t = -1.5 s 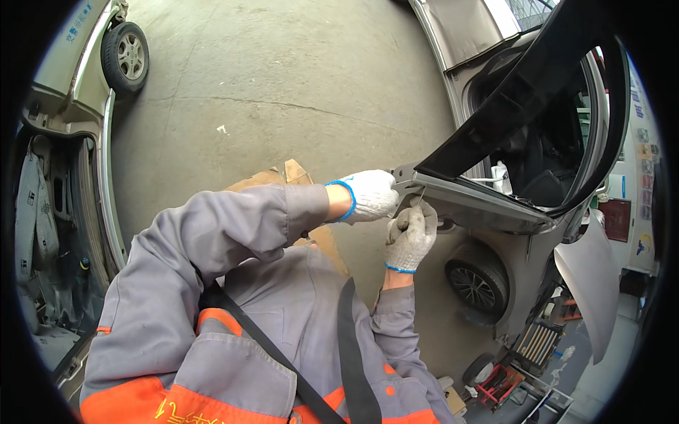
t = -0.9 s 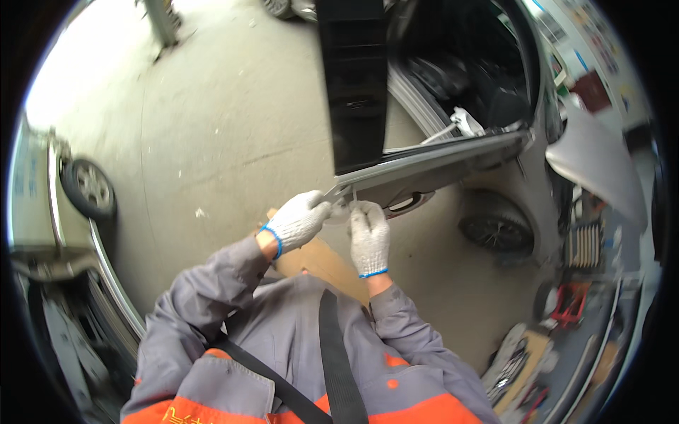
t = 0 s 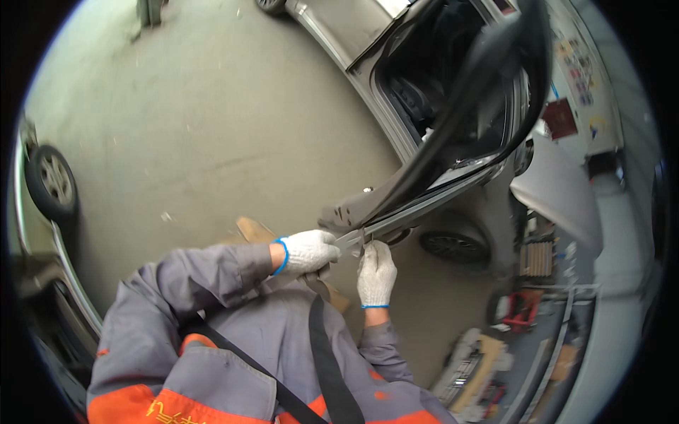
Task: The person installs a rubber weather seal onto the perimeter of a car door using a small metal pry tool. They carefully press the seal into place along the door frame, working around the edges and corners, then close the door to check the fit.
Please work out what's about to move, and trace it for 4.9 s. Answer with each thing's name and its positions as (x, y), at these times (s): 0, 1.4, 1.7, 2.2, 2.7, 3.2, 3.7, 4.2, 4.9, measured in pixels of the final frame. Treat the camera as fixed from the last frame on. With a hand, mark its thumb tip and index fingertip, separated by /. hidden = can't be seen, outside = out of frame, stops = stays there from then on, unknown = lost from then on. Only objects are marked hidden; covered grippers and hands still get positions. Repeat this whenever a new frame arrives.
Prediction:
left hand: (339, 254)/(333, 262) (349, 252)/(343, 254) (347, 262)/(342, 261) (343, 251)/(333, 253) (342, 256)/(334, 255) (339, 249)/(327, 251) (340, 244)/(326, 242) (344, 243)/(333, 253) (344, 246)/(337, 251)
right hand: (371, 247)/(368, 246) (375, 248)/(370, 250) (375, 246)/(368, 247) (370, 244)/(364, 249) (370, 243)/(364, 245) (366, 242)/(366, 241) (366, 242)/(365, 240) (356, 245)/(354, 244) (354, 243)/(344, 250)

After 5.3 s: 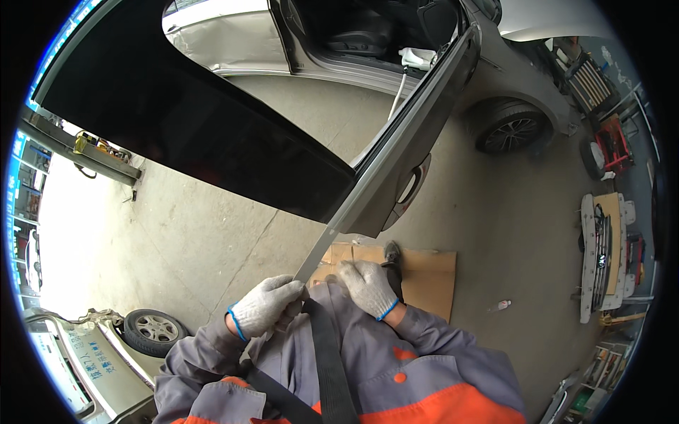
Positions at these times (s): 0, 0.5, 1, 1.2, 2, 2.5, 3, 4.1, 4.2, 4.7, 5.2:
flat metal forked pry tool: (312, 261) (311, 270) (318, 268) (318, 264) (317, 257) (318, 253) (316, 252) (318, 251) (318, 250) (307, 283) (411, 275)
thin metal pick: (352, 254) (322, 247) (325, 244) (324, 249) (324, 242) hidden hidden hidden (323, 233) (311, 267) hidden
left hand: (301, 287)/(306, 300) (306, 288)/(304, 297) (308, 283)/(317, 293) (308, 283)/(314, 295) (305, 285)/(306, 293) (307, 283)/(300, 288) (306, 283)/(299, 287) (302, 280)/(302, 295) (302, 279)/(305, 294) (295, 318)/(301, 327) (326, 232)/(324, 225)
right hand: (339, 265)/(339, 275) (312, 257)/(302, 261) (308, 260)/(297, 257) (303, 268)/(295, 261) (301, 256)/(298, 267) (300, 248)/(312, 271) (297, 250)/(306, 272) (298, 247)/(308, 268) (301, 242)/(311, 265) (288, 279)/(284, 301) (422, 244)/(412, 263)

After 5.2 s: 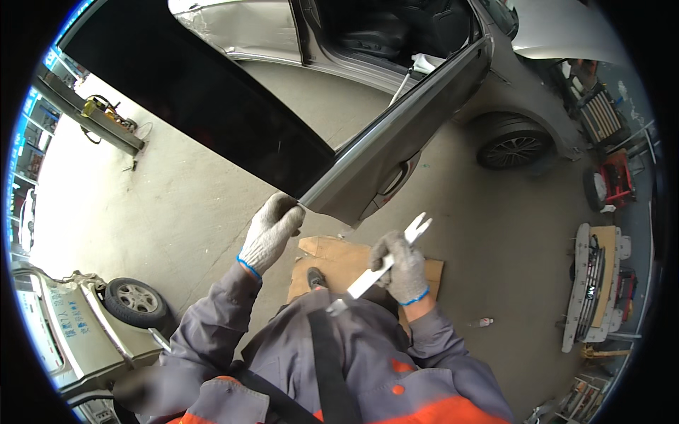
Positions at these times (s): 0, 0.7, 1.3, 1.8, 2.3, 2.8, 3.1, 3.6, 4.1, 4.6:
flat metal forked pry tool: (379, 266) (483, 271) (481, 256) (481, 244) (471, 179) (475, 93) (465, 61) (450, 59) (450, 66) (450, 67)
silver car front door: (401, 125) (425, 128) (452, 120) (462, 105) (465, 75) (450, 70) (454, 65) (456, 69) (454, 71) (452, 77)
left hand: (297, 209)/(298, 204) (277, 192)/(279, 200) (247, 201)/(251, 200) (355, 142)/(348, 131) (398, 110)/(394, 99) (448, 85)/(438, 69) (454, 76)/(446, 69) (457, 74)/(449, 74) (461, 73)/(453, 71) (458, 76)/(450, 76)
right hand: (394, 236)/(381, 254) (483, 250)/(479, 267) (476, 270)/(469, 282) (479, 263)/(470, 274) (480, 195)/(475, 201) (488, 106)/(486, 105) (479, 68)/(475, 63) (462, 62)/(460, 63) (463, 65)/(460, 65) (460, 67)/(458, 68)

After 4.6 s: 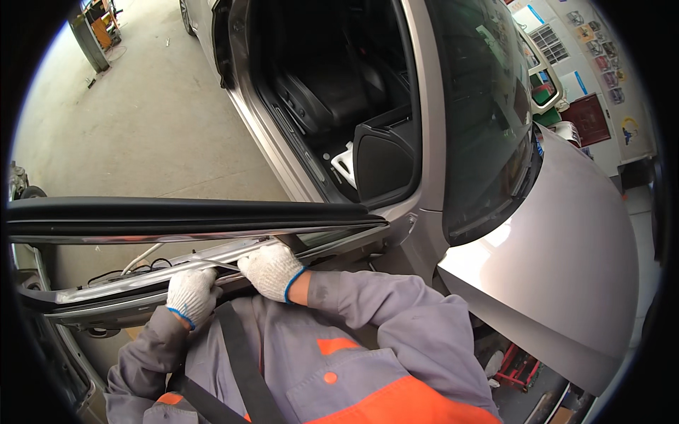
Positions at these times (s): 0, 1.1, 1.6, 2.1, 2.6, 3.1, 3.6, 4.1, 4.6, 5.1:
flat metal forked pry tool: (228, 266) (241, 262) (250, 255) (256, 259) (240, 269) (306, 296) (300, 287) (294, 281) (285, 277) (279, 278)
silver car front door: (217, 281) (160, 294) (160, 294) (160, 294) (160, 294) (229, 280) (226, 278) (242, 275) (238, 270) (239, 266)
left hand: (219, 291)/(213, 280) (222, 286)/(216, 280) (241, 282)/(234, 280) (236, 281)/(233, 281) (236, 286)/(230, 276) (238, 282)/(235, 269) (241, 279)/(235, 269) (254, 271)/(242, 261) (258, 274)/(237, 264) (256, 270)/(235, 266)
right hand: (250, 271)/(253, 268) (260, 267)/(262, 264) (270, 270)/(271, 263) (268, 270)/(269, 263) (254, 274)/(258, 268) (319, 310)/(314, 297) (312, 297)/(317, 303) (298, 297)/(302, 303) (289, 291)/(291, 300) (283, 290)/(283, 301)

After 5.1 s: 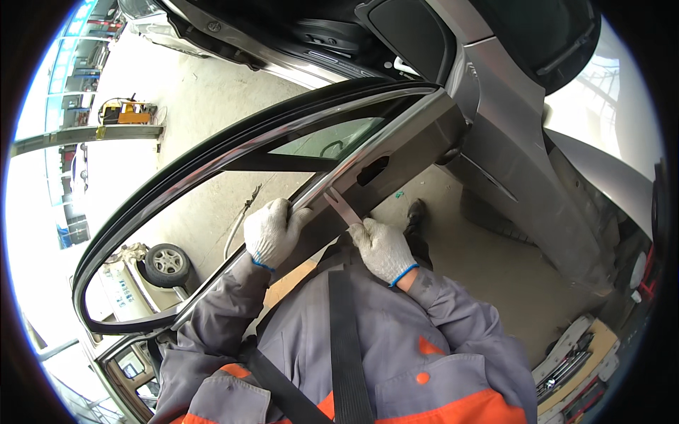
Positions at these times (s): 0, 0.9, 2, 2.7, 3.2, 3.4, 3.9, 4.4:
flat metal forked pry tool: (347, 213) (353, 211) (346, 204) (395, 205) (436, 238) (431, 230) (411, 245) (377, 242)
silver car front door: (297, 220) (297, 220) (297, 220) (313, 197) (302, 212) (305, 223) (320, 235) (301, 242)
left hand: (310, 213)/(289, 217) (305, 211)/(284, 217) (317, 210)/(300, 211) (320, 200)/(300, 207) (303, 214)/(287, 214) (296, 224)/(282, 225) (308, 227)/(286, 227) (311, 220)/(289, 224)
right hand: (352, 225)/(363, 238) (358, 221)/(366, 234) (350, 212)/(356, 230) (399, 222)/(405, 226) (436, 246)/(431, 244) (435, 247)/(433, 242) (425, 261)/(428, 253) (380, 257)/(392, 253)

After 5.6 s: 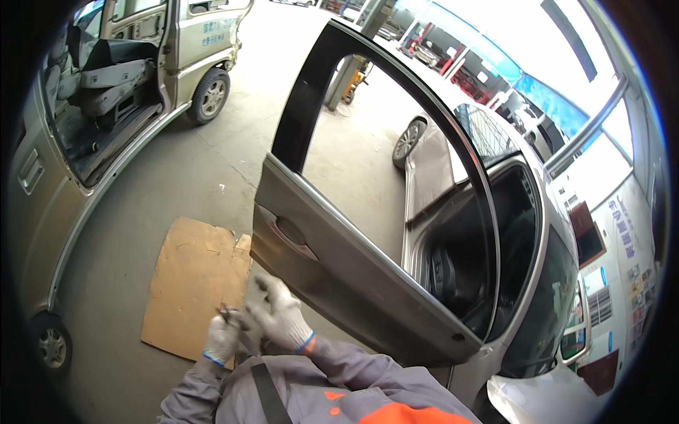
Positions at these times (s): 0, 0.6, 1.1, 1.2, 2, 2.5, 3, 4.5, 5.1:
flat metal forked pry tool: (242, 335) (164, 286) (134, 343) (126, 329) hidden hidden hidden (389, 194) (429, 238)
thin metal pick: hidden hidden hidden (90, 316) (126, 233) (150, 166) hidden hidden (431, 237)
left hand: (237, 312)/(243, 325) (147, 276)/(158, 284) (106, 334)/(126, 344) (100, 323)/(119, 329) (134, 249)/(130, 255) (153, 166)/(149, 176) (222, 114)/(214, 117) (403, 190)/(397, 193) (431, 231)/(424, 233)
right hand: (249, 312)/(247, 298) (231, 379)/(233, 377) (172, 372)/(177, 368) (160, 348)/(167, 345) (251, 291)/(255, 299) (241, 219)/(243, 226) (277, 136)/(275, 145) (381, 198)/(378, 205) (434, 244)/(432, 247)

